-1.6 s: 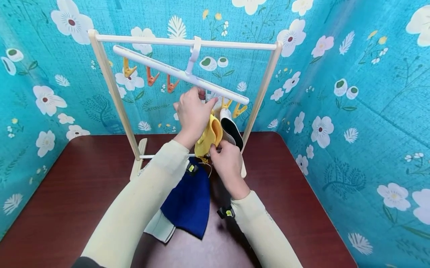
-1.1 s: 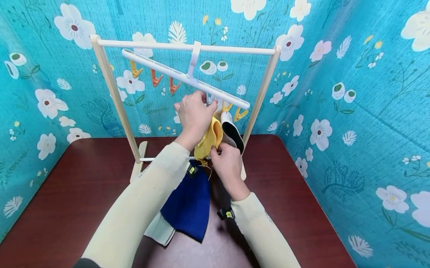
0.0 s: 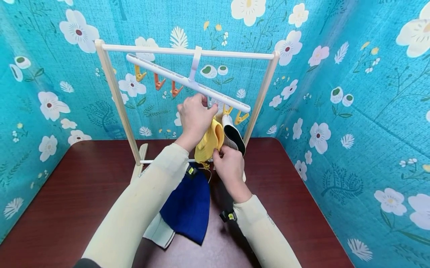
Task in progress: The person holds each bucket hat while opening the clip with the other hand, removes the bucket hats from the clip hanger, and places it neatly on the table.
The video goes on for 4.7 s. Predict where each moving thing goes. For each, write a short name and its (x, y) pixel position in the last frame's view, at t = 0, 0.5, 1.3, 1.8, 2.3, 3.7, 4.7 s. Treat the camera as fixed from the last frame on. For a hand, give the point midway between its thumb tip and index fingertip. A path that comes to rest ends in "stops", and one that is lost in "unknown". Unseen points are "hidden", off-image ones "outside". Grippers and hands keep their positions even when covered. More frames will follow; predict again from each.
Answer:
yellow bucket hat: (210, 143) (210, 142) (213, 144) (214, 144) (216, 146) stops
right hand: (221, 155) (222, 155) (227, 158) (229, 160) (232, 161) (237, 162) (237, 160)

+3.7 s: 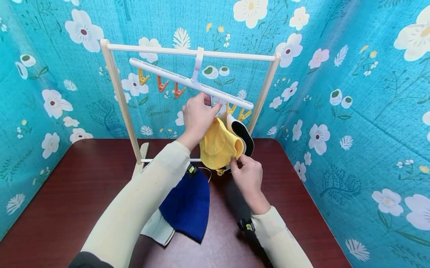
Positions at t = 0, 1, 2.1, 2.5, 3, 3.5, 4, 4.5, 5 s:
left hand: (220, 103) (211, 107) (186, 131) (179, 142) (173, 157) (170, 164) (165, 162) (161, 159) (160, 160)

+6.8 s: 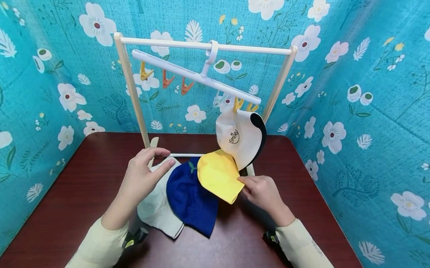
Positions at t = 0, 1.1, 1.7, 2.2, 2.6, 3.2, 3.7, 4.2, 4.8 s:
yellow bucket hat: (220, 176) (217, 182) (217, 185) (217, 187) stops
left hand: (174, 157) (174, 158) (175, 159) (175, 160) (178, 165) (176, 167) (178, 168) (176, 162) (190, 169)
right hand: (245, 182) (241, 191) (240, 197) (240, 199) (241, 200) (240, 202) (240, 198) (243, 187) (255, 176)

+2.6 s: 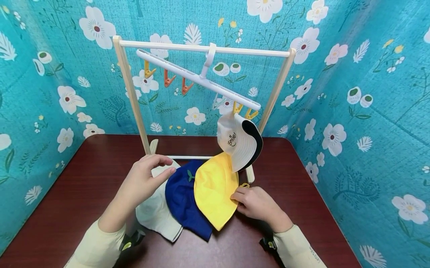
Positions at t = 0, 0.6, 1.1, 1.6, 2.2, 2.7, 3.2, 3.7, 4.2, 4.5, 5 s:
left hand: (176, 167) (175, 169) (176, 170) (174, 164) (189, 171) (203, 151) (224, 126) (238, 112) (241, 108) stops
right hand: (240, 202) (239, 205) (239, 201) (242, 189) (254, 178) (262, 171) (265, 165) (263, 159) (259, 156) stops

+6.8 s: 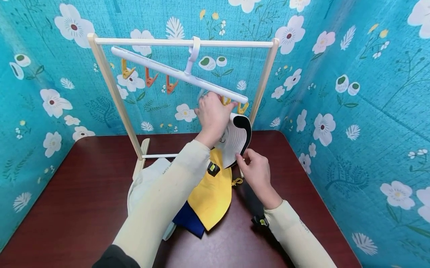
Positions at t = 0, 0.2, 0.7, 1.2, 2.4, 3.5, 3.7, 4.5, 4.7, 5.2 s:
right hand: (244, 159) (244, 159) (244, 158) (242, 158) (250, 148) (252, 146) stops

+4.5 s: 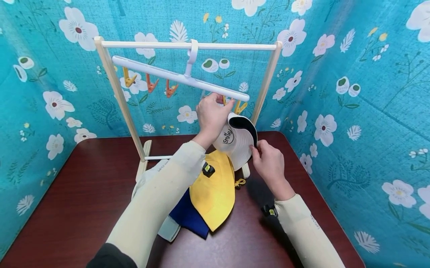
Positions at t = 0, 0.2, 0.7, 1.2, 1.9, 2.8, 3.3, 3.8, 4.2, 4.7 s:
white Smile bucket hat with black lining: (236, 140) (236, 141) (236, 141) (236, 144) (239, 147) (257, 144) (261, 144) (264, 145) stops
left hand: (233, 100) (234, 100) (234, 102) (235, 101) (235, 99) (234, 100) (235, 101) (237, 101) (239, 103) (228, 108)
right hand: (256, 148) (256, 148) (258, 149) (259, 149) (266, 152) (287, 150) (293, 149) (297, 150) stops

